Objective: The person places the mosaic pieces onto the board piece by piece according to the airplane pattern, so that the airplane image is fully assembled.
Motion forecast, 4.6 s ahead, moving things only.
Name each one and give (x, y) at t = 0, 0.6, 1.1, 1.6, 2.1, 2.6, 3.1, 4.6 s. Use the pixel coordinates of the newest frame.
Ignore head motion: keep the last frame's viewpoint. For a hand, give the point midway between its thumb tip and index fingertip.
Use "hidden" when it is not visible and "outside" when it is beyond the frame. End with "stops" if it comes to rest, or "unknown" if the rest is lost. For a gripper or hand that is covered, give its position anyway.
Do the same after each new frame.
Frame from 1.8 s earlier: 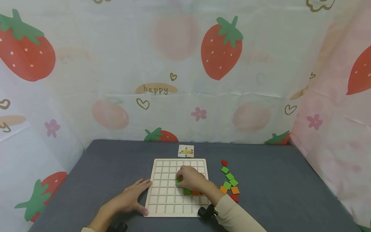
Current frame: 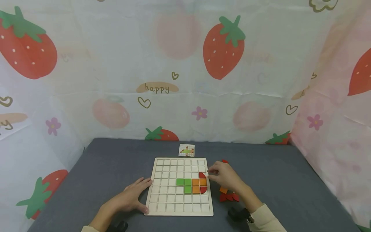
green square tile: hidden hidden (234, 181) (234, 181) (234, 180) (228, 176) (219, 174) (190, 181)
right hand: (204, 171) (221, 174) (227, 177) (226, 176) (226, 175) (221, 172) (213, 170) (187, 175)

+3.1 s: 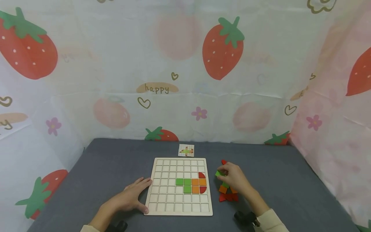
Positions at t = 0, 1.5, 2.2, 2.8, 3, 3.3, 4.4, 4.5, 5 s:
green square tile: (219, 174) (190, 181) (182, 185) (179, 189) stops
right hand: (213, 170) (186, 175) (179, 181) (176, 184) (176, 185) (176, 185) (200, 169) (204, 167) (217, 167)

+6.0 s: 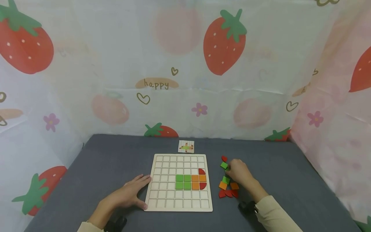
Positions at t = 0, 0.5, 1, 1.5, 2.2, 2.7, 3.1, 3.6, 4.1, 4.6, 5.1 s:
green square tile: (227, 171) (228, 171) (228, 171) (228, 171) (230, 168) (225, 166) (217, 165) (205, 164) (195, 165) (185, 168) (176, 172)
right hand: (222, 168) (222, 168) (222, 168) (222, 167) (222, 167) (219, 164) (211, 162) (199, 162) (191, 163) (181, 165) (173, 169)

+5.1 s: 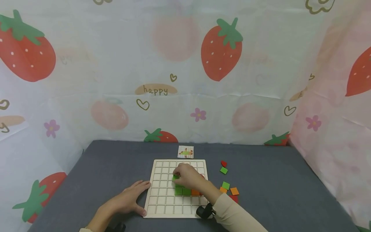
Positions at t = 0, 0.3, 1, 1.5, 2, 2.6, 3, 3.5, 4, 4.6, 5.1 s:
green square tile: (176, 177) (173, 179) (170, 182) stops
right hand: (173, 174) (171, 177) (168, 180) (169, 180) (174, 176) (192, 172) (205, 173) (215, 179) (219, 182) stops

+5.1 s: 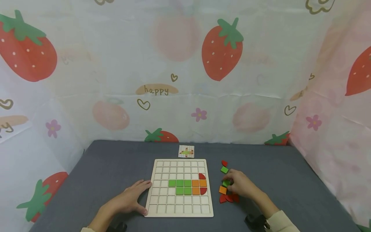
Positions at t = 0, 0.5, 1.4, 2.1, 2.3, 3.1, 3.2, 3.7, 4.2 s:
green square tile: (227, 183) (222, 182) (203, 182) (185, 183) (181, 184) (173, 187) (173, 188) stops
right hand: (220, 181) (216, 179) (198, 178) (181, 178) (178, 180) (170, 185) stops

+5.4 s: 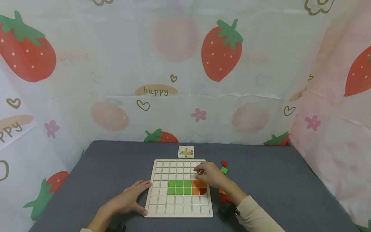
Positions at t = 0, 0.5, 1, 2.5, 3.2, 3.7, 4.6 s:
green square tile: (224, 170) hidden hidden (223, 169) (223, 169) (222, 173) (209, 174)
right hand: (192, 170) (201, 167) (210, 166) (216, 168) (216, 169) (215, 171) (202, 171)

